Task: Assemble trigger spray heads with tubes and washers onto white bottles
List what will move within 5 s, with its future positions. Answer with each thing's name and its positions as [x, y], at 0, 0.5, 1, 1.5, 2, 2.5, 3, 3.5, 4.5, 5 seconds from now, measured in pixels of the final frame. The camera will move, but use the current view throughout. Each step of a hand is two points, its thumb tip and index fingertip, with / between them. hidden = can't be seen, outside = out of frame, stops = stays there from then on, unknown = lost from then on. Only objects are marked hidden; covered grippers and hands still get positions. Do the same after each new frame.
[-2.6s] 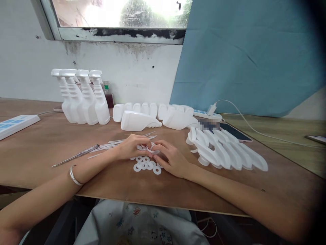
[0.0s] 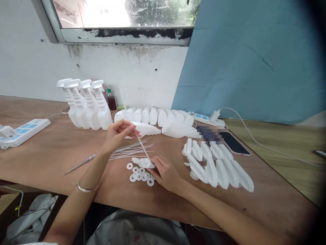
left hand: [133, 127]/[132, 128] [138, 135]/[135, 132] stops

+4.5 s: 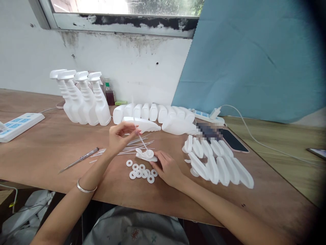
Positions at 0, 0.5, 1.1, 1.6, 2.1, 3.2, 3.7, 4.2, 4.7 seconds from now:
white trigger spray head: [147, 155] [147, 155] [150, 157] [149, 158] [148, 157] [153, 154] [163, 154] [164, 151] [164, 152]
thin white dip tube: [137, 130] [137, 130] [180, 143] [180, 137] [163, 128] [140, 136] [135, 132] [131, 134] [131, 141]
white plastic bottle: [119, 114] [119, 114] [119, 114] [119, 114] [119, 114] [117, 111] [44, 128] [51, 127] [54, 131]
left hand: [140, 133]/[137, 128] [140, 133]/[137, 130] [156, 153]/[156, 151] [157, 153]/[154, 153] [154, 152]/[151, 151] [117, 116]/[114, 110] outside outside outside
right hand: [153, 161]/[152, 157] [153, 161]/[151, 157] [153, 161]/[151, 156] [153, 160]/[150, 156] [154, 159]/[151, 156] [159, 154]/[158, 151] [165, 150]/[165, 148] [163, 151]/[164, 147] [163, 153]/[164, 148]

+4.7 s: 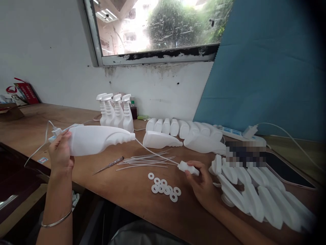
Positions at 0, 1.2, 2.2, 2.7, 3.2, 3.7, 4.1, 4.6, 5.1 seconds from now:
white trigger spray head: [188, 169] [192, 177] [195, 182] [194, 182] [198, 177] [178, 185] [152, 137] [133, 105] [131, 104]
white plastic bottle: [97, 139] [152, 153] [151, 158] [150, 163] [136, 186] [137, 231] [134, 206] [133, 134] [133, 131]
left hand: [72, 133]/[71, 129] [130, 137]/[129, 133] [134, 169]/[137, 140] [140, 167]/[137, 149] unknown
right hand: [188, 170]/[189, 165] [186, 173]/[186, 169] [188, 167]/[185, 174] [189, 165]/[183, 174] [189, 174]/[187, 176] [177, 199]/[176, 183] [190, 177]/[190, 153] [181, 161]/[183, 149] [185, 166]/[184, 155]

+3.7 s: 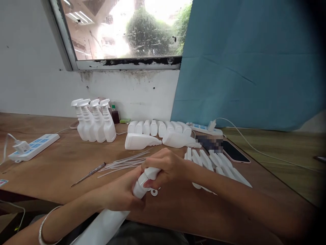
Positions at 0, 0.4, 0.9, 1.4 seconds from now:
white trigger spray head: [148, 177] [126, 138] [110, 110] [109, 109]
white plastic bottle: [108, 223] [107, 201] [112, 139] [113, 135]
left hand: [142, 205]/[154, 186] [135, 154]/[133, 156] [118, 119]/[116, 116] [118, 143]/[110, 131]
right hand: [146, 188]/[147, 176] [153, 168]/[151, 148] [152, 157]/[150, 146] [157, 161]/[155, 151]

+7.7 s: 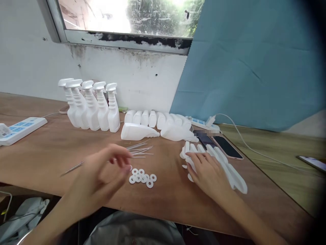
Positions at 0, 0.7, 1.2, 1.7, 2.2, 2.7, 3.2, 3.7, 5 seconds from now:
white trigger spray head: [192, 167] [169, 158] [158, 154] [157, 154] [155, 153] [151, 152] [150, 157] stops
white ring washer: hidden [146, 163] [155, 151] [155, 151] [156, 150] [152, 150] hidden hidden hidden
right hand: [189, 160]/[187, 154] [172, 154]/[170, 149] [157, 152]/[158, 148] [157, 152]/[157, 149] [163, 146]/[153, 149] [157, 154]/[154, 144] [152, 162]/[153, 157] [150, 161]/[152, 159] [160, 151]/[156, 146]

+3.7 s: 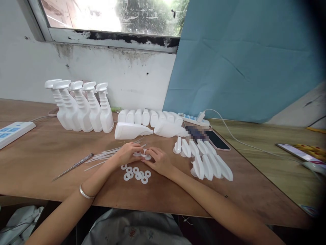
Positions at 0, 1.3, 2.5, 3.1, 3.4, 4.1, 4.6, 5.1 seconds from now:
thin white dip tube: hidden [136, 145] [160, 135] [170, 140] [170, 137] [162, 135] [148, 133] [159, 134]
right hand: [144, 158]/[145, 156] [153, 148]/[149, 143] [151, 146]/[152, 146] [150, 149]/[148, 150] [150, 149]/[147, 152] [148, 150]/[145, 154] [145, 151]/[144, 155] [148, 152]/[146, 151]

